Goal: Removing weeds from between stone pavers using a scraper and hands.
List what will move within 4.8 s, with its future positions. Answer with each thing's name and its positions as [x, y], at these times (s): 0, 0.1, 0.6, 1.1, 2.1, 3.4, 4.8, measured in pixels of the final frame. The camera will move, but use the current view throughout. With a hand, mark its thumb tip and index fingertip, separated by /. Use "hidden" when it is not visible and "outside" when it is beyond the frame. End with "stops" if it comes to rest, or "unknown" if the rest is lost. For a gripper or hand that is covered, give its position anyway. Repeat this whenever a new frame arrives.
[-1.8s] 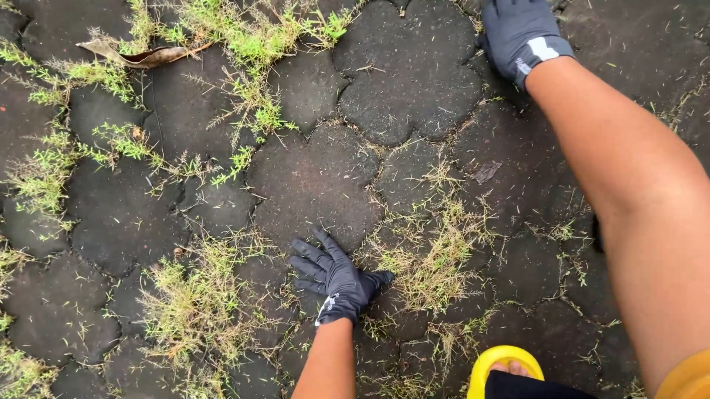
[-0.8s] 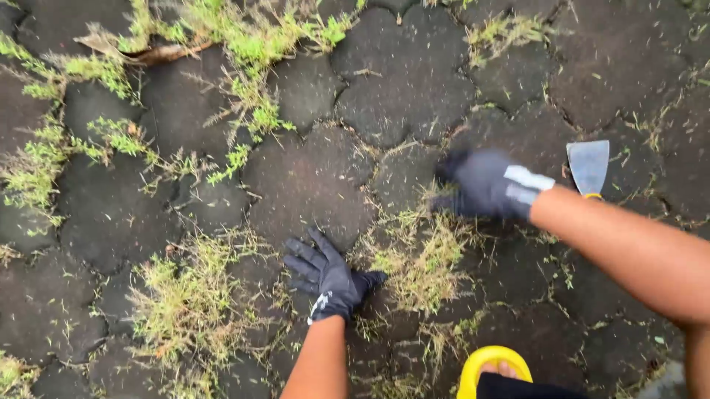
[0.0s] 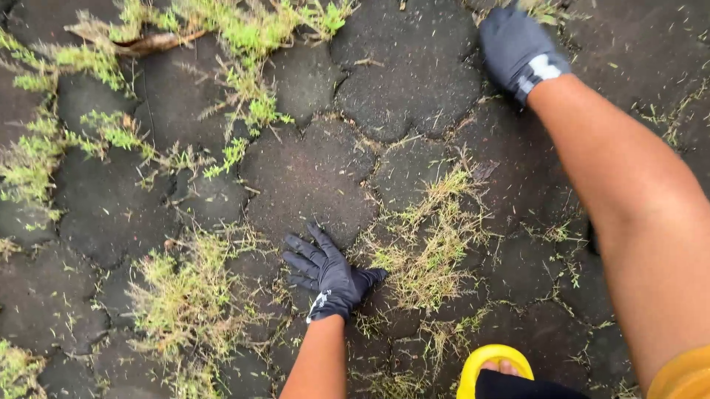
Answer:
small clump of green weeds: [538, 11] [538, 11] [538, 11] [514, 18] hidden hidden hidden
left hand: [388, 268]/[308, 226] [389, 267]/[308, 227] [386, 270]/[307, 227] [386, 267]/[307, 227] [338, 245]/[310, 215] [385, 272]/[307, 227] [383, 277]/[311, 217]
right hand: [507, 37]/[500, 31] [508, 47]/[504, 44] [481, 65]/[488, 36] [511, 38]/[511, 42] unknown

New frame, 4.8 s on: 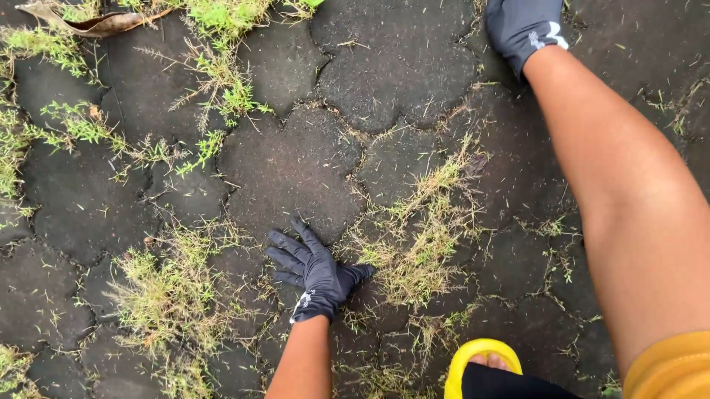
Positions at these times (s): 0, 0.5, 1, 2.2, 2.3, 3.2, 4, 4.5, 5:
metal scraper with black and yellow handle: [622, 167] [622, 167] [622, 167] [622, 167] [622, 167] [622, 167] [618, 192] [704, 30] outside
left hand: [367, 278]/[291, 215] [364, 272]/[292, 212] [366, 267]/[297, 220] [375, 271]/[289, 226] [373, 271]/[289, 227] [375, 268]/[288, 227] [372, 274]/[287, 229] [342, 237]/[287, 229] [337, 232]/[287, 224]

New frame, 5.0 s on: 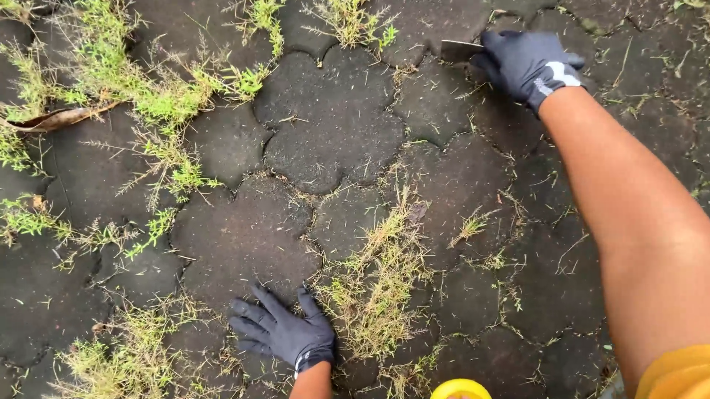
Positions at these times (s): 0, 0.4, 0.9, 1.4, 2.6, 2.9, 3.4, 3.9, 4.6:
metal scraper with black and yellow handle: [472, 52] [468, 39] [450, 35] [449, 48] [452, 25] [433, 19] [450, 34] [456, 31] [451, 39]
right hand: [479, 58]/[490, 40] [470, 51]/[488, 47] [460, 49]/[486, 52] [472, 62]/[517, 72] [463, 40]/[491, 38] [456, 43]/[481, 49] [477, 50]/[514, 57] [472, 49]/[503, 54] [474, 27]/[492, 28]

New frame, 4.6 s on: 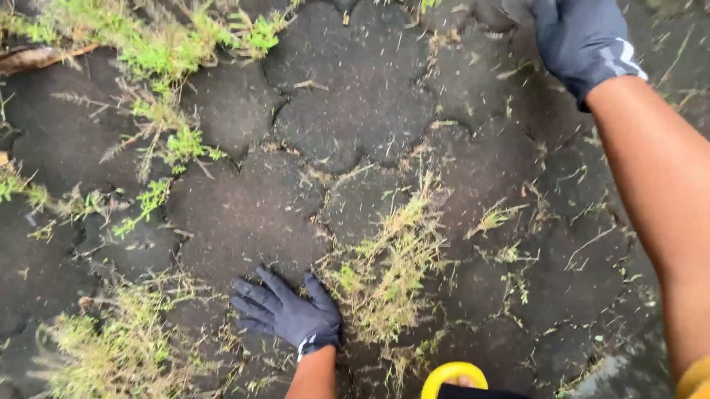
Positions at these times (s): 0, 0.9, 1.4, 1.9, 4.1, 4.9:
metal scraper with black and yellow handle: [521, 11] [499, 6] [492, 1] outside hidden [616, 2]
right hand: outside [486, 21]/[512, 30] unknown

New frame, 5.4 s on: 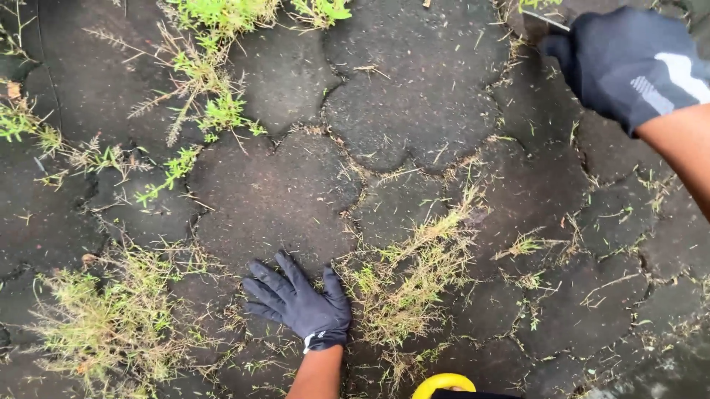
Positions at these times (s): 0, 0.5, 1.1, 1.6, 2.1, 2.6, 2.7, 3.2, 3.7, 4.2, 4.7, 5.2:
metal scraper with black and yellow handle: [550, 23] [606, 27] hidden hidden [626, 105] [614, 107] [614, 107] [614, 107] [614, 107] [614, 107] [614, 107] [617, 78]
right hand: [544, 40]/[593, 58] [582, 37]/[631, 56] unknown

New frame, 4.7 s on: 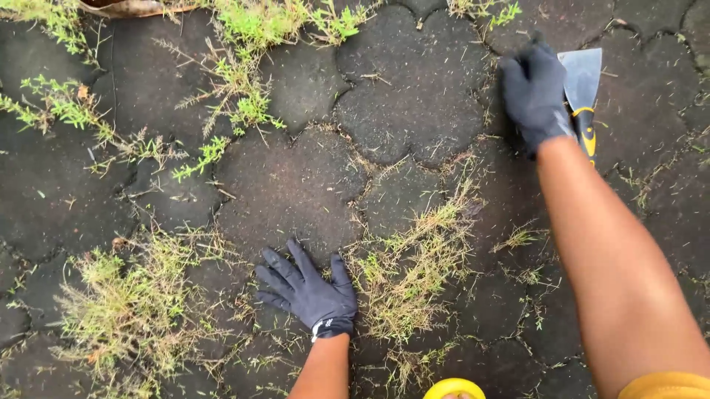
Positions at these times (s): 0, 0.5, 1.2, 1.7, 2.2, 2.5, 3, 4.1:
metal scraper with black and yellow handle: [582, 107] [578, 82] [522, 81] [543, 39] [522, 61] [545, 47] [490, 157] [483, 338]
left hand: [332, 255]/[287, 240] [330, 254]/[286, 239] [333, 258]/[287, 241] [333, 255]/[286, 242] [332, 256]/[285, 241] [330, 255]/[286, 241] [334, 258]/[286, 243] [182, 392]/outside
right hand: [507, 56]/[507, 64] [570, 90]/[589, 90] [522, 77]/[557, 72] [531, 63]/[565, 59] [526, 74]/[554, 68] [532, 68]/[571, 68] [493, 168]/[521, 148] [479, 345]/[496, 333]

